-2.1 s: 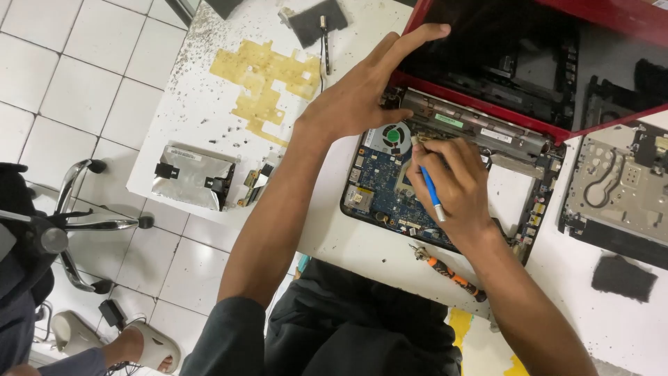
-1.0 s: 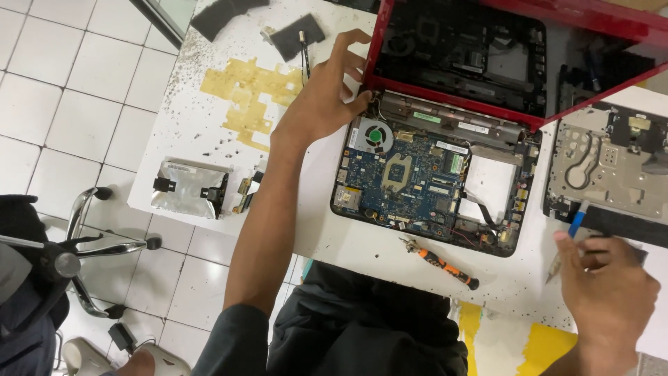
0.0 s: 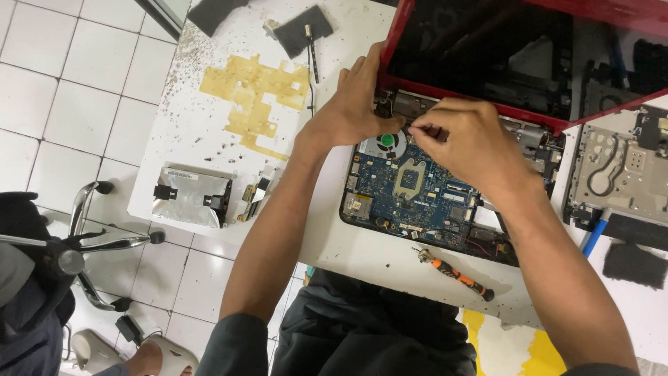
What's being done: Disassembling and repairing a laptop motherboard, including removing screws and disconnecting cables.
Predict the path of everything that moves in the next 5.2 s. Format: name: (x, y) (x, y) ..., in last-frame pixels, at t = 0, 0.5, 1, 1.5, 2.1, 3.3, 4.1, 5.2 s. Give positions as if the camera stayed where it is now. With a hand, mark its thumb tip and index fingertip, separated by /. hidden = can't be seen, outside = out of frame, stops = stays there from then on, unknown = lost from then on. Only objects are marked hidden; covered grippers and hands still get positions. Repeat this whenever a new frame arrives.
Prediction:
left hand: (403, 123)/(402, 53) (406, 124)/(403, 56) (405, 123)/(404, 54) (405, 123)/(403, 51) (404, 123)/(401, 52) (396, 70)/(405, 60) (396, 68)/(403, 62) (401, 74)/(408, 62)
right hand: (413, 132)/(411, 126) (422, 143)/(421, 132) (428, 131)/(434, 137) (421, 141)/(425, 140) (443, 133)/(433, 142) (418, 133)/(419, 130) (419, 132)/(425, 130) (431, 140)/(433, 137)

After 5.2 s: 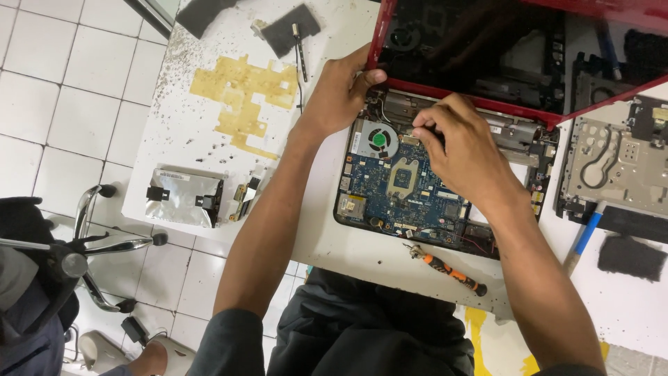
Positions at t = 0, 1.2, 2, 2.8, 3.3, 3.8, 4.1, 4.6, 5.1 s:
black display cable with connector: (402, 126) (401, 125) (399, 126) (399, 127) (401, 130) (401, 132) (400, 131) (401, 134) (420, 144)
left hand: (383, 69)/(390, 57) (384, 68)/(391, 54) (383, 66)/(388, 61) (385, 65)/(383, 70) (379, 71)/(385, 68) (378, 72)/(377, 81) (379, 72)/(378, 80) (379, 74)/(381, 77) (416, 150)/(413, 142)
right hand: (416, 135)/(418, 132) (418, 134)/(412, 130) (424, 142)/(410, 138) (437, 146)/(411, 138) (422, 141)/(414, 140) (422, 141)/(414, 144) (422, 138)/(414, 142) (420, 140)/(413, 144) (428, 152)/(425, 138)

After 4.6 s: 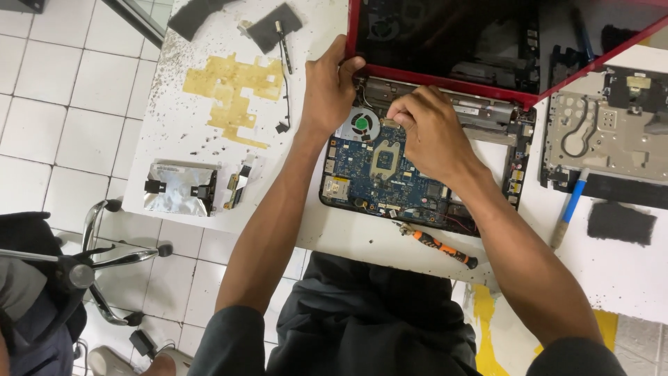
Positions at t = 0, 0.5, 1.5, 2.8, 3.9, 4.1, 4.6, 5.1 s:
black display cable with connector: (382, 112) (399, 118) (394, 112) (391, 115) (392, 116) (392, 116) (390, 118) (390, 121)
left hand: (355, 55)/(357, 58) (395, 123)/(392, 116) (380, 110)/(384, 103) (375, 108)/(383, 105) (381, 119)/(384, 116) (382, 117)/(382, 115) (382, 118)/(381, 115) (381, 117)/(379, 110)

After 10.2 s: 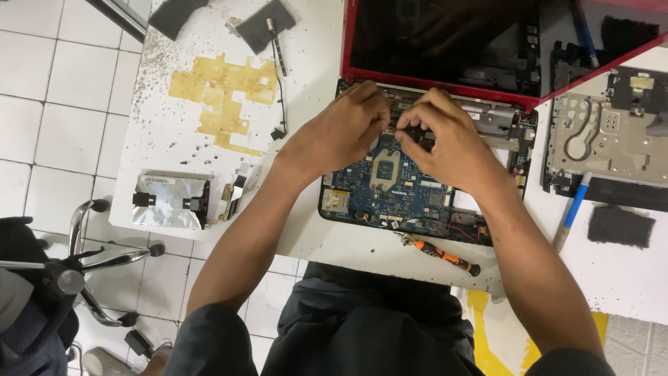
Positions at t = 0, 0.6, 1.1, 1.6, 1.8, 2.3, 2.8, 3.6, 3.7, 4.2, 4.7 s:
black display cable with connector: (391, 127) (391, 135) (391, 131) (392, 129) (391, 128) (390, 126) (378, 124) (369, 115) (369, 114) (382, 123) (382, 123)
left hand: (382, 123)/(381, 126) (385, 134)/(385, 124) (385, 131)/(383, 126) (368, 125)/(383, 132) (370, 132)/(382, 140) (378, 135)/(386, 124) (342, 113)/(351, 120) (336, 99)/(345, 107) (333, 104)/(345, 113) (348, 152)/(359, 148) (360, 150)/(364, 148)
right hand: (401, 136)/(402, 130) (397, 135)/(406, 133) (396, 136)/(403, 130) (406, 133)/(402, 134) (406, 137)/(403, 141) (399, 130)/(400, 126) (382, 157)/(380, 142) (379, 141)/(380, 153) (378, 140)/(379, 153) (412, 125)/(413, 123) (406, 132)/(400, 126)

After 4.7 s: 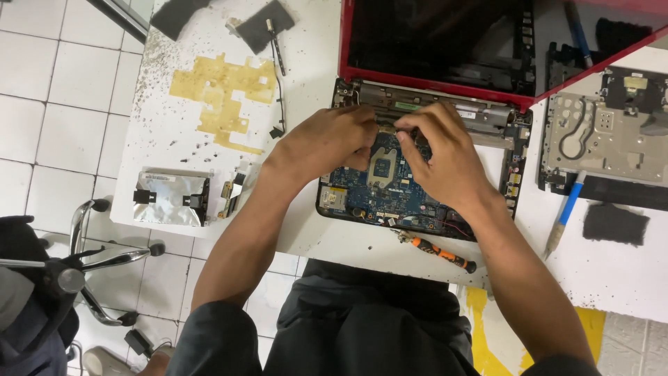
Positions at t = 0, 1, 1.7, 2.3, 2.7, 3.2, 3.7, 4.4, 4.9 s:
left hand: (357, 149)/(361, 147) (356, 147)/(364, 144) (370, 153)/(365, 140) (366, 153)/(362, 137) (320, 147)/(331, 126) (318, 141)/(335, 108) (343, 219)/(353, 176) (338, 216)/(344, 173) (339, 211)/(349, 178)
right hand: (401, 131)/(396, 125) (410, 131)/(407, 123) (401, 145)/(401, 135) (399, 146)/(399, 136) (396, 147)/(398, 136) (390, 152)/(395, 138) (500, 108)/(495, 105) (530, 98)/(517, 98) (411, 141)/(407, 135)

